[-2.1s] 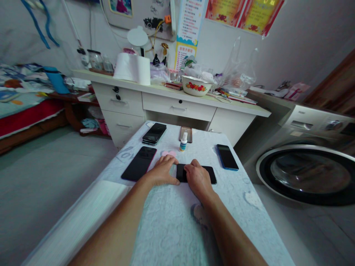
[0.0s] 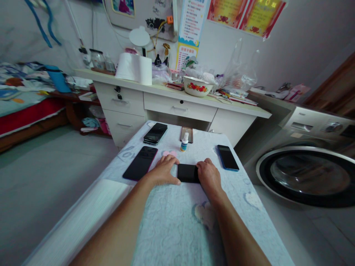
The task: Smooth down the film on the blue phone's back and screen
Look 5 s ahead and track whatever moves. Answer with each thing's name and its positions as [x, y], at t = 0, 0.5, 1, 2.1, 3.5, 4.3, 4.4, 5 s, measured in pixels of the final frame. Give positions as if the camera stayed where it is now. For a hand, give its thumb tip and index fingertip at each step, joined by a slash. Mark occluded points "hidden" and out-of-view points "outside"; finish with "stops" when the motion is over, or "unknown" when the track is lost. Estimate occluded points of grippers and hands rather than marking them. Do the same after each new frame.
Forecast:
right hand: [201, 166]/[198, 168] [198, 166]/[196, 170] [192, 168]/[190, 171] [207, 167]/[204, 169] [214, 167]/[211, 168] [211, 167]/[207, 169] [209, 167]/[206, 169] [206, 166]/[203, 169]

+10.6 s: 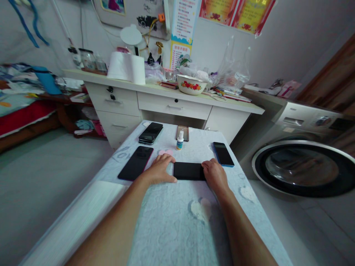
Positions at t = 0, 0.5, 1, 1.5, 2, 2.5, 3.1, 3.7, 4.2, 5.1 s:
right hand: [205, 165]/[201, 167] [207, 165]/[204, 166] [206, 164]/[202, 166] [203, 165]/[200, 167] [204, 165]/[200, 166] [207, 165]/[204, 166] [210, 164]/[207, 166] [203, 165]/[199, 165] [198, 165]/[194, 166] [211, 165]/[207, 166]

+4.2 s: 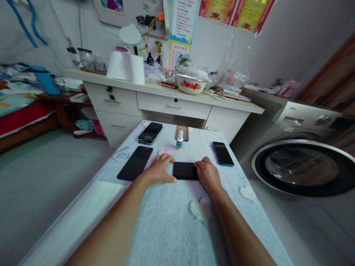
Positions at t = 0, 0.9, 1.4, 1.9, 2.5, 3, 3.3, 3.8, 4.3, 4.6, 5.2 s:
right hand: [198, 165]/[194, 166] [211, 165]/[207, 165] [213, 173]/[210, 175] [210, 165]/[207, 166] [205, 166]/[201, 167] [207, 165]/[204, 166] [208, 163]/[206, 165] [195, 162]/[194, 166] [191, 162]/[189, 166] [203, 161]/[200, 165] [209, 161]/[206, 163]

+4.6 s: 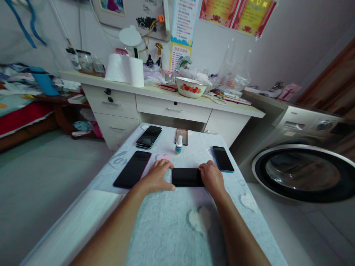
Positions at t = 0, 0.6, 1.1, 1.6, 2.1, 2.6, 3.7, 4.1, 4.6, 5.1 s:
small orange wiping cloth: hidden hidden hidden [180, 169] [175, 168] [173, 170] [173, 178] [172, 185] [174, 175] [177, 170]
right hand: [202, 168]/[199, 171] [209, 167]/[206, 169] [194, 167]/[192, 171] [181, 169]/[178, 170] [178, 170]/[173, 171] [178, 172]/[172, 172] [176, 177]/[171, 181] [178, 184]/[171, 189] [180, 175]/[173, 176] [181, 171]/[175, 172]

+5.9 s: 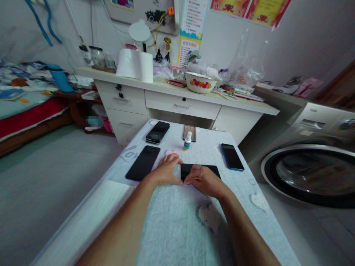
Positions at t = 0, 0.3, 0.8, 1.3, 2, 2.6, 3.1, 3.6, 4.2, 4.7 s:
small orange wiping cloth: [186, 183] [188, 172] [187, 166] [187, 169] [186, 170] [184, 182] [186, 176] [191, 168] [193, 169] [186, 181]
right hand: [191, 180]/[184, 185] [193, 172]/[186, 173] [191, 166]/[185, 167] [192, 170]/[185, 170] [191, 171]/[184, 172] [189, 181]/[181, 186] [191, 176]/[185, 179] [194, 169]/[190, 169] [196, 169]/[192, 172] [191, 181]/[184, 185]

